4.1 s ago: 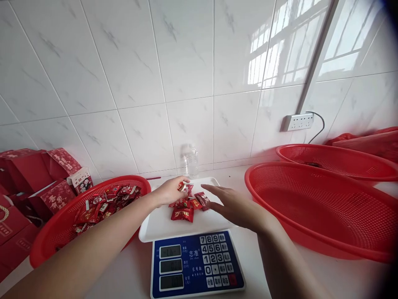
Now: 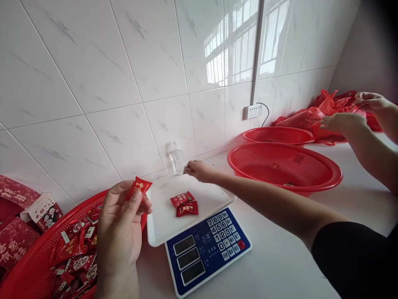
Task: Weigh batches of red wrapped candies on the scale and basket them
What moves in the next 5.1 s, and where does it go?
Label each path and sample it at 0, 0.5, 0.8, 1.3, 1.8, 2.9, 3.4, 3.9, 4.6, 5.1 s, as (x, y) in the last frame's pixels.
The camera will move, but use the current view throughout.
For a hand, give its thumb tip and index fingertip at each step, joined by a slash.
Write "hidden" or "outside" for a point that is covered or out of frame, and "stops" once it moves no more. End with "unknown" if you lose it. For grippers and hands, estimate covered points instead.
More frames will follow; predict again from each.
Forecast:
small bright red candy: (140, 188) (151, 187) (151, 187) (151, 187) (167, 189) (190, 199) stops
left hand: (143, 190)/(135, 185) (153, 189)/(145, 184) (154, 189)/(146, 185) (153, 191)/(145, 185) (167, 190)/(164, 184) (149, 188)/(148, 187) (106, 268)/(113, 235) (103, 246)/(90, 241) (95, 248)/(91, 245) (108, 251)/(100, 242)
right hand: (187, 174)/(187, 170) (241, 162)/(245, 162) (197, 200)/(188, 184) (188, 198)/(179, 197) (243, 162)/(240, 156) (203, 192)/(192, 184) (205, 196)/(192, 184) (205, 199)/(191, 186) (203, 202)/(190, 189) (202, 204)/(189, 192)

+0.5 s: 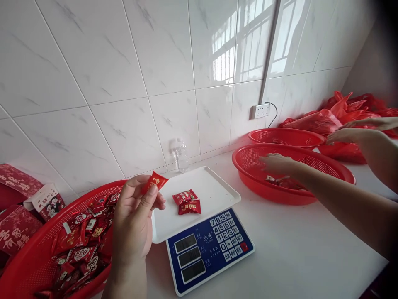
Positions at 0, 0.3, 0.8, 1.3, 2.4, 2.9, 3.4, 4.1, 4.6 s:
small bright red candy: (155, 183) (154, 183) (155, 183) (170, 185) (193, 197) stops
left hand: (158, 185)/(150, 179) (159, 186)/(150, 181) (158, 187)/(149, 181) (171, 186)/(168, 180) (152, 183)/(151, 182) (107, 261)/(114, 228) (104, 239)/(91, 233) (96, 240)/(92, 237) (108, 244)/(101, 234)
right hand: (247, 162)/(250, 162) (200, 198)/(191, 181) (191, 195)/(181, 194) (250, 162)/(246, 156) (207, 190)/(195, 182) (210, 195)/(197, 181) (209, 198)/(195, 184) (207, 201)/(194, 186) (206, 203)/(193, 190)

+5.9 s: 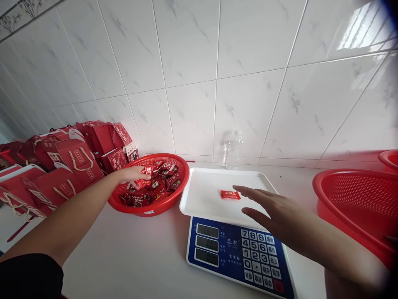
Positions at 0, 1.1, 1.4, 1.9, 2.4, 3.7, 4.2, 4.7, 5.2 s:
large red candy packet: (146, 173) (220, 187) (221, 189) (219, 185) stops
red candy packet with gold characters: hidden (229, 201) (231, 203) (245, 200) stops
large shiny red and gold packet: hidden hidden hidden hidden hidden hidden hidden (156, 170) (227, 182)
maroon candy with white lettering: hidden hidden hidden hidden hidden hidden hidden (142, 184) (200, 181)
left hand: (154, 181)/(153, 176) (227, 200)/(231, 183) (231, 208)/(233, 184) (215, 181)/(213, 169) (146, 198)/(144, 189) (142, 206)/(146, 186) (142, 190)/(149, 179) (156, 168)/(155, 158) (206, 173)/(210, 156)
right hand: (242, 208)/(231, 187) (241, 204)/(231, 193) (237, 213)/(234, 214) (256, 199)/(243, 198) (252, 197)/(241, 185) (247, 200)/(238, 187) (245, 201)/(235, 188) (245, 201)/(233, 189) (242, 183)/(242, 156)

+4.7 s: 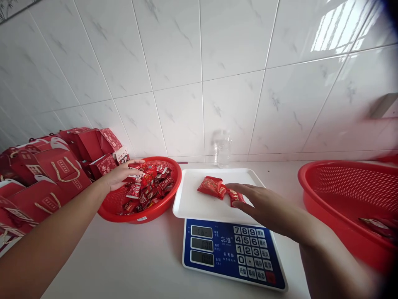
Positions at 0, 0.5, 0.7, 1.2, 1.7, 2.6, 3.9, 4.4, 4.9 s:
large shiny red and gold packet: (147, 175) (216, 182) (233, 181) (260, 162) (310, 147) (324, 148) hidden hidden hidden
maroon candy with white lettering: (134, 190) (192, 182) (200, 180) (218, 205) stops
red and black candy packet: hidden (189, 165) (196, 164) (209, 175) (196, 184) (211, 190) (214, 193) stops
left hand: (146, 173)/(146, 163) (195, 175)/(199, 158) (211, 174)/(208, 159) (220, 183)/(217, 169) (207, 180)/(203, 177) (215, 194)/(218, 191) (163, 172)/(156, 160) (157, 176)/(157, 171) (216, 206)/(216, 181)
right hand: (235, 199)/(224, 188) (230, 182)/(229, 156) (244, 169)/(237, 164) (274, 155)/(273, 149) (325, 139)/(311, 140) (345, 137)/(324, 138) unknown

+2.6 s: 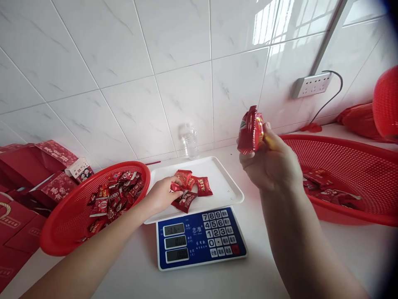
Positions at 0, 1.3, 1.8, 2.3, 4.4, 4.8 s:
red candy packet with gold characters: (203, 186) (203, 186) (203, 186) (203, 186) (206, 171) hidden
maroon candy with white lettering: (185, 201) (185, 201) (185, 201) (185, 201) (193, 176) (267, 165)
left hand: (181, 191)/(184, 187) (123, 182)/(115, 170) (121, 187)/(122, 180) (182, 203)/(181, 178) (57, 203)/(71, 197) (54, 195)/(52, 192)

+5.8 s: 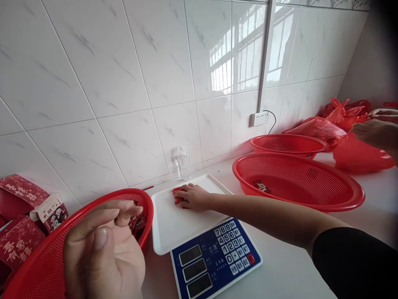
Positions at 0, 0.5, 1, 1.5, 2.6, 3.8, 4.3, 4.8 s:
large red candy packet: (178, 195) (205, 170) hidden hidden hidden hidden hidden hidden
pink candy packet: hidden hidden hidden hidden hidden (107, 216) (192, 189) (208, 202)
dark red candy packet: hidden hidden hidden hidden hidden hidden (193, 206) (186, 202)
small orange-red candy: hidden hidden hidden hidden hidden (101, 239) (188, 221) (186, 220)
left hand: (109, 220)/(115, 215) (107, 229)/(111, 221) (181, 224)/(185, 210) (149, 210)/(151, 205) (143, 245)/(133, 218) (120, 218)/(118, 214) (201, 199)/(197, 197) (187, 200)/(183, 190)
right hand: (178, 205)/(174, 197) (206, 174)/(203, 172) (231, 188)/(223, 175) (215, 213)/(199, 190) (217, 212)/(199, 191) (214, 216)/(197, 195) (194, 193)/(187, 179) (196, 192)/(193, 195)

